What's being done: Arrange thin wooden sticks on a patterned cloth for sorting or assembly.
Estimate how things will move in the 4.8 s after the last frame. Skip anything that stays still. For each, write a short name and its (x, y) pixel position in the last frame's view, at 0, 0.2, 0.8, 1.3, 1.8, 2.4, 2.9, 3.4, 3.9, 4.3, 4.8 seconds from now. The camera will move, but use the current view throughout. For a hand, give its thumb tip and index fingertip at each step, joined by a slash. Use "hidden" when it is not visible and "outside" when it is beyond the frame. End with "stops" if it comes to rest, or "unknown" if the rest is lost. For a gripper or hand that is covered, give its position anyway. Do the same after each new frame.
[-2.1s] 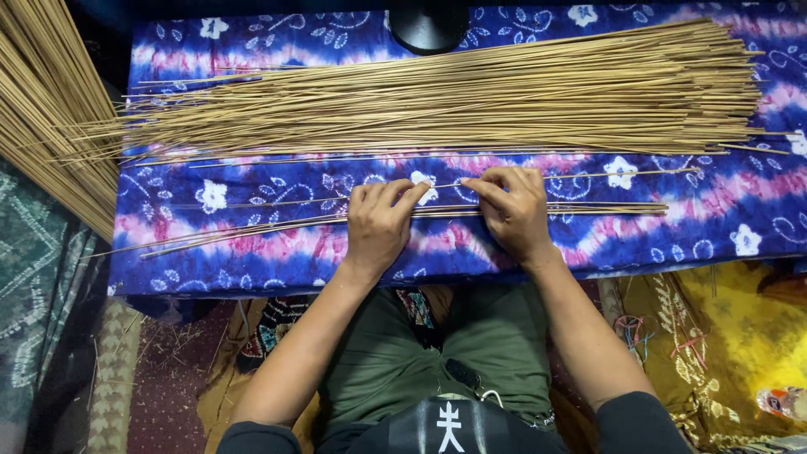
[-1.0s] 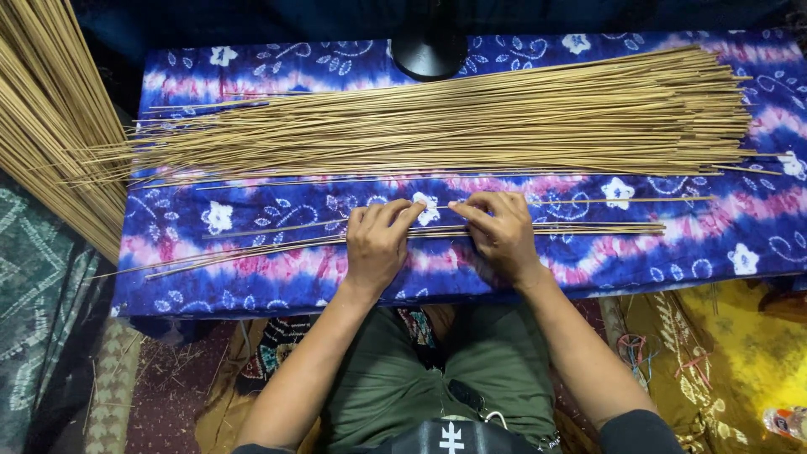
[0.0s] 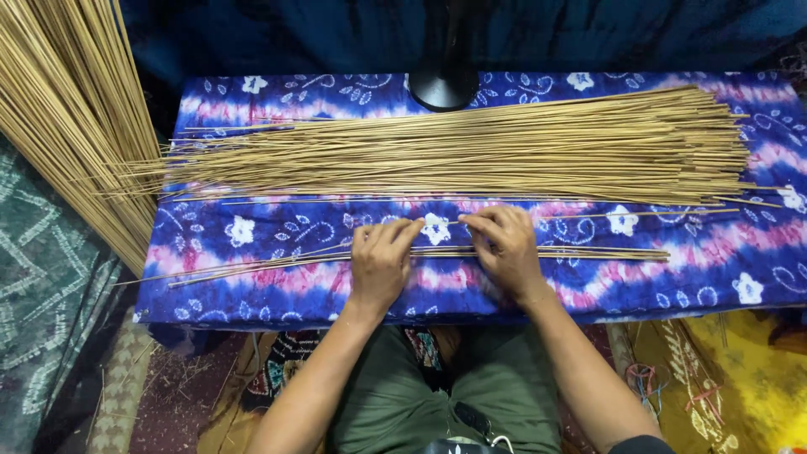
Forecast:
thin wooden stick: (464, 222) (464, 224) (468, 228) (476, 226) (497, 223) (511, 227) (509, 230) (508, 230) (498, 228) (497, 230) (492, 232)
left hand: (408, 239)/(423, 222) (410, 246)/(424, 220) (391, 250)/(408, 230) (384, 246)/(400, 226) (376, 245)/(389, 226) (370, 247)/(384, 227) (374, 248)/(384, 226) (373, 248)/(380, 226) (368, 245)/(375, 232) (368, 241)/(376, 233) (362, 244)/(375, 232)
right hand: (472, 229)/(463, 222) (471, 228)/(460, 223) (468, 231)/(456, 225) (453, 229)/(443, 227) (432, 229)/(422, 227) (421, 236)/(410, 230) (420, 237)/(407, 233) (409, 236)/(399, 234) (386, 239)/(385, 232) stops

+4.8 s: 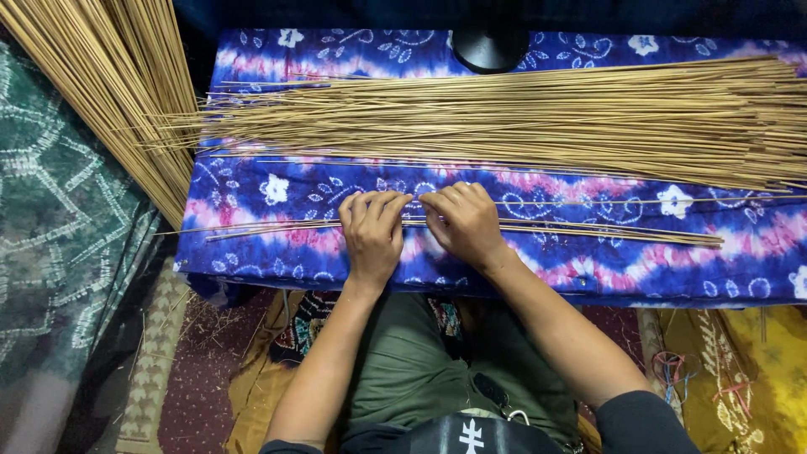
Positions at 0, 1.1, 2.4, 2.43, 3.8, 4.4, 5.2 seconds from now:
thin wooden stick: (536, 203) (536, 201) (535, 199) (535, 199) (531, 194) (520, 198) (513, 200)

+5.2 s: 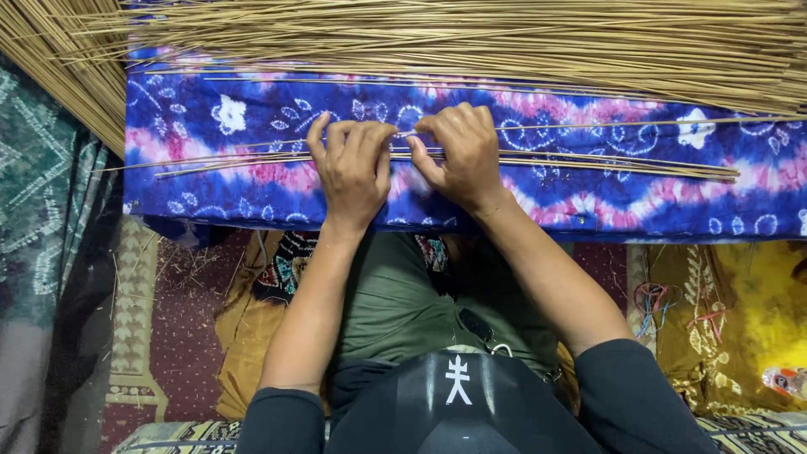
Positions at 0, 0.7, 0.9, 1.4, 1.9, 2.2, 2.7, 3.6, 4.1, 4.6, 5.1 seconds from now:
thin wooden stick: (514, 127) (485, 126) (457, 126) (447, 123) (444, 125) (434, 129) (423, 130) (406, 123) (401, 122) (441, 91) (448, 71)
left hand: (388, 138)/(396, 129) (389, 141)/(403, 126) (382, 140)/(396, 131) (379, 139)/(394, 126) (374, 135)/(391, 124) (389, 137)/(401, 128) (378, 137)/(393, 127) (368, 135)/(388, 124) (365, 133)/(384, 120) (409, 113)/(430, 86) (456, 77)/(457, 65)
right hand: (409, 135)/(416, 132) (422, 129)/(411, 129) (419, 129)/(410, 125) (423, 128)/(412, 128) (426, 128)/(411, 123) (423, 131)/(413, 132) (424, 131)/(409, 126) (436, 125)/(419, 116) (443, 124)/(425, 117) (515, 94)/(495, 86) (512, 79)/(503, 70)

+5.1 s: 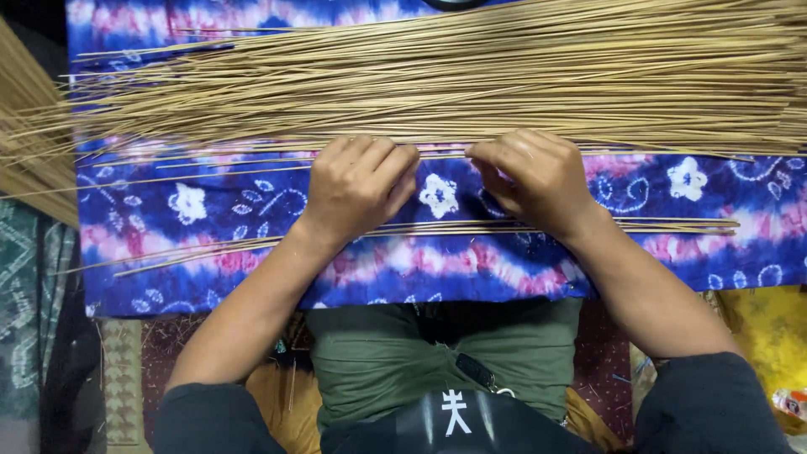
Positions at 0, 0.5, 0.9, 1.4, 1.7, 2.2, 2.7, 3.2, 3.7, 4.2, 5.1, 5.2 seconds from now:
thin wooden stick: (410, 159) (410, 168) (414, 177) (416, 181) (419, 169) (396, 170) (406, 147) (413, 156) (381, 199) (360, 213) (354, 216) (357, 221)
left hand: (418, 166)/(418, 153) (422, 174)/(437, 157) (430, 181)/(441, 166) (431, 181)/(449, 170) (423, 173)/(436, 156) (417, 169)/(445, 147) (402, 159)/(424, 138) (420, 171)/(447, 147) (452, 189)/(492, 167) (439, 209)/(478, 191) (402, 223)/(436, 202) (415, 226)/(449, 211)
right hand: (480, 161)/(469, 154) (485, 170)/(466, 158) (471, 173)/(481, 166) (466, 174)/(484, 173) (485, 160)/(492, 148) (500, 158)/(477, 151) (517, 139)/(492, 133) (514, 146)/(488, 142) (532, 173)/(503, 166) (530, 201)/(507, 188) (541, 206)/(516, 197) (525, 211)/(498, 207)

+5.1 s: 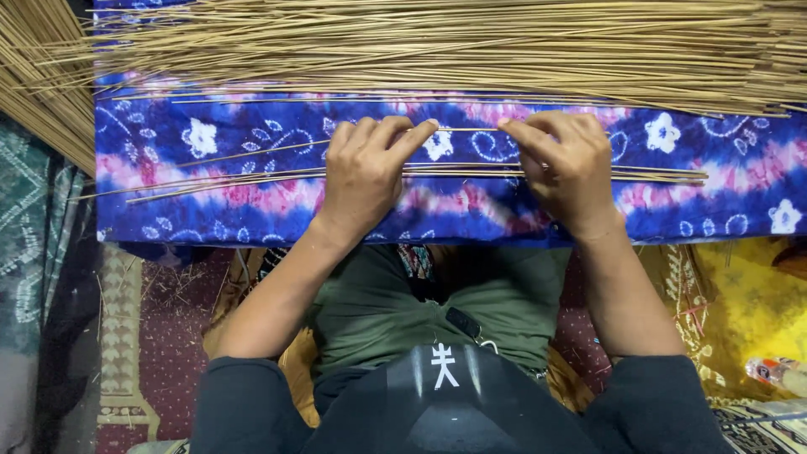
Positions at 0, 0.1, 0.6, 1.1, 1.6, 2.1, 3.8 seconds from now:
thin wooden stick: (359, 137) (361, 141) (375, 145) (394, 151) (443, 155) (449, 140) (416, 159)
left hand: (403, 143)/(433, 122) (414, 146)/(445, 130) (399, 154)/(429, 134) (410, 162)/(439, 145) (408, 165)/(436, 150) (329, 149)/(343, 136) (173, 162)/(194, 154)
right hand: (527, 138)/(505, 125) (513, 141)/(488, 133) (508, 144)/(489, 138) (487, 151)/(464, 143) (476, 159)/(466, 151) (549, 134)/(575, 149) (633, 197)/(644, 155)

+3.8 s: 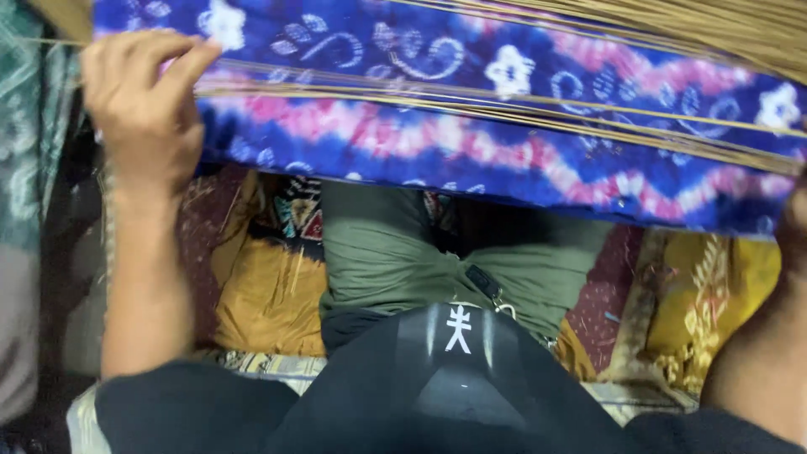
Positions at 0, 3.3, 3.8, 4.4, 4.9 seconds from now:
thin wooden stick: (485, 95) (452, 80) (431, 95) (534, 100) (550, 114)
left hand: (189, 53)/(216, 45) (160, 49)/(170, 48) (140, 50)/(151, 41) (190, 41)/(204, 27) (337, 107)/(337, 89)

